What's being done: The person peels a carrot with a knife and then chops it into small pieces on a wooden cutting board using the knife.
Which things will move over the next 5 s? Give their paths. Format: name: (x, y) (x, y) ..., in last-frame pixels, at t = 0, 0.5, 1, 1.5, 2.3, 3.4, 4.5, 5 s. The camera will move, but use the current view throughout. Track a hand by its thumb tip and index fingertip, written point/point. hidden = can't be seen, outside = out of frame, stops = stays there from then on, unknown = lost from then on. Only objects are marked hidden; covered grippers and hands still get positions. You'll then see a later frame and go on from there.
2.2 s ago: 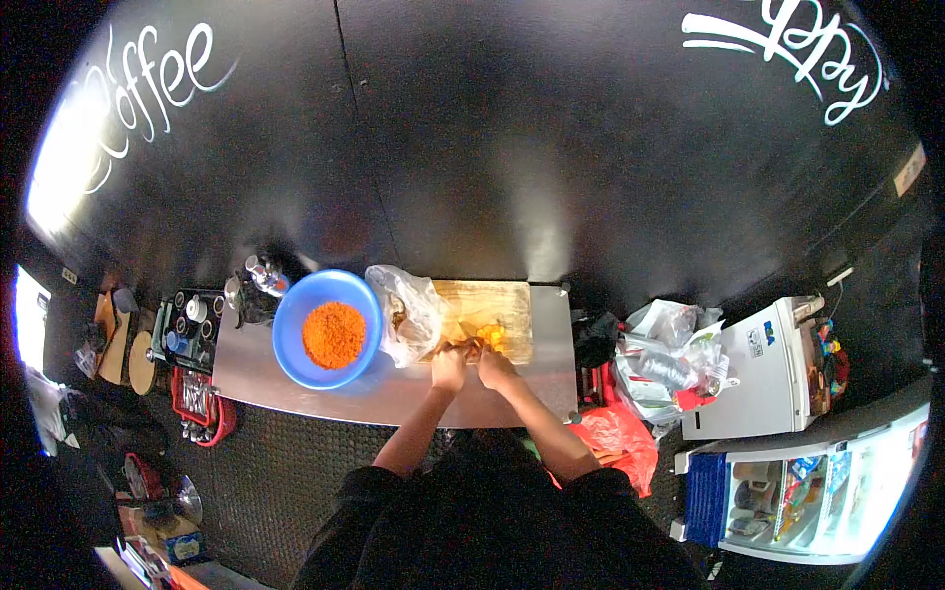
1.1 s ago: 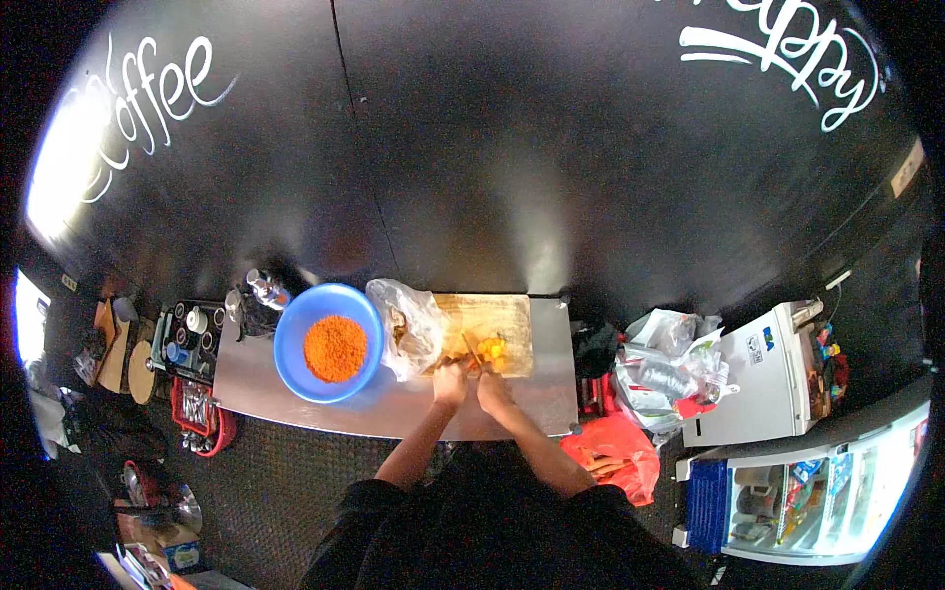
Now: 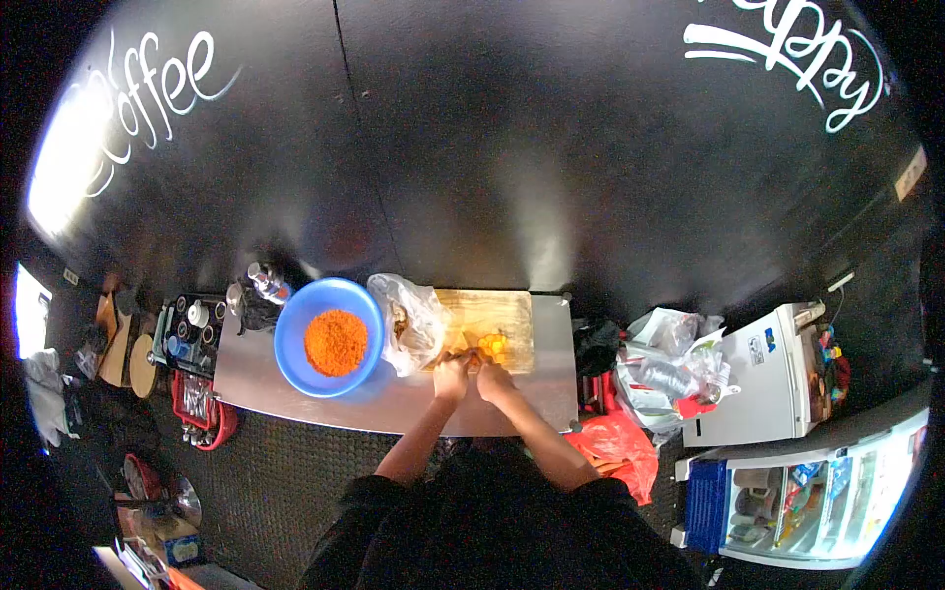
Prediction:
right hand: (483, 374)/(481, 357) (478, 371)/(484, 364) (483, 368)/(492, 361) (484, 371)/(487, 362) (482, 372)/(484, 364) (480, 369)/(484, 360) (490, 370)/(498, 364) (484, 368)/(493, 365)

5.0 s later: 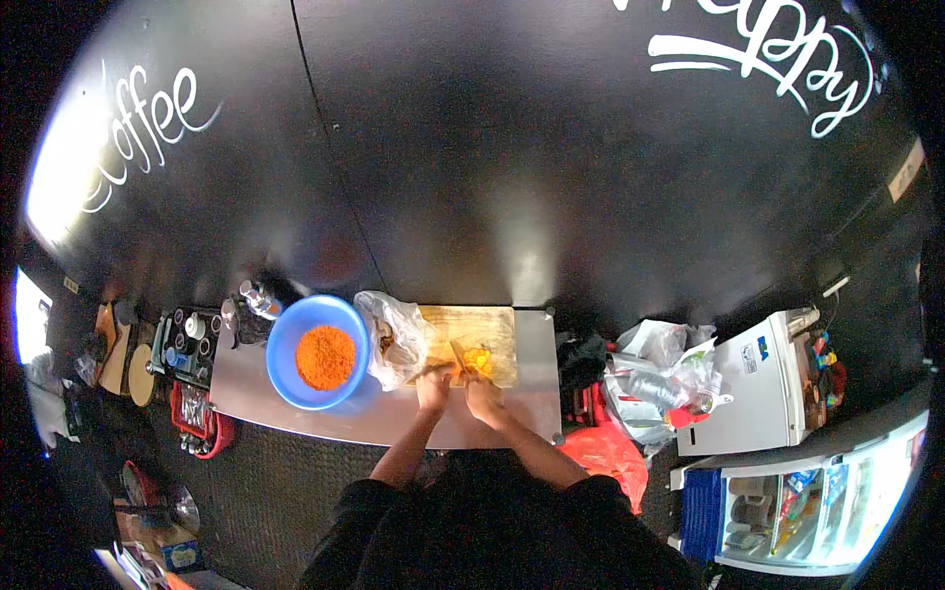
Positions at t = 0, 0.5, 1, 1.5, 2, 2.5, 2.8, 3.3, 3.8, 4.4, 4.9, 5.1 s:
left hand: (449, 375)/(452, 367) (450, 373)/(450, 368) (444, 375)/(451, 367) (447, 375)/(454, 367) (447, 374)/(453, 366) (448, 373)/(451, 368) (447, 373)/(453, 365) (448, 374)/(455, 366) (446, 368)/(443, 359) (446, 370)/(440, 363) (456, 354)/(447, 341) (457, 351)/(451, 337)

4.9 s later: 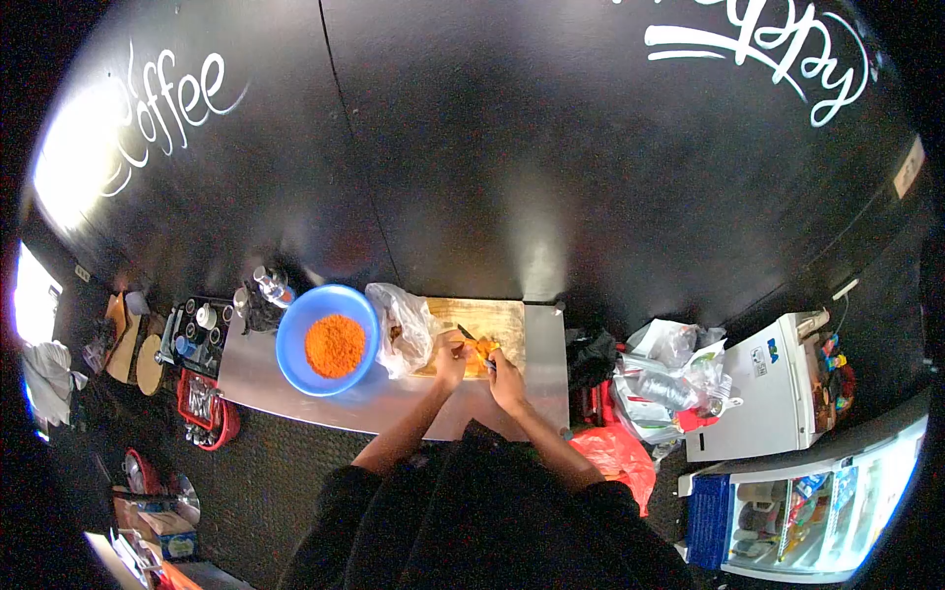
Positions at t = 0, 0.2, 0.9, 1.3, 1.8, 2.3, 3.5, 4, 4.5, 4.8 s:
left hand: (465, 345)/(457, 332) (466, 342)/(460, 328) (478, 338)/(475, 328) (464, 347)/(458, 336) (462, 362)/(457, 356) (464, 364)/(459, 356) (454, 363)/(458, 359) stops
right hand: (493, 368)/(494, 358) (489, 369)/(487, 353) (494, 373)/(494, 357) (496, 372)/(492, 348) (493, 375)/(489, 351) (486, 375)/(488, 351) (470, 370)/(480, 373) (472, 378)/(477, 373) stops

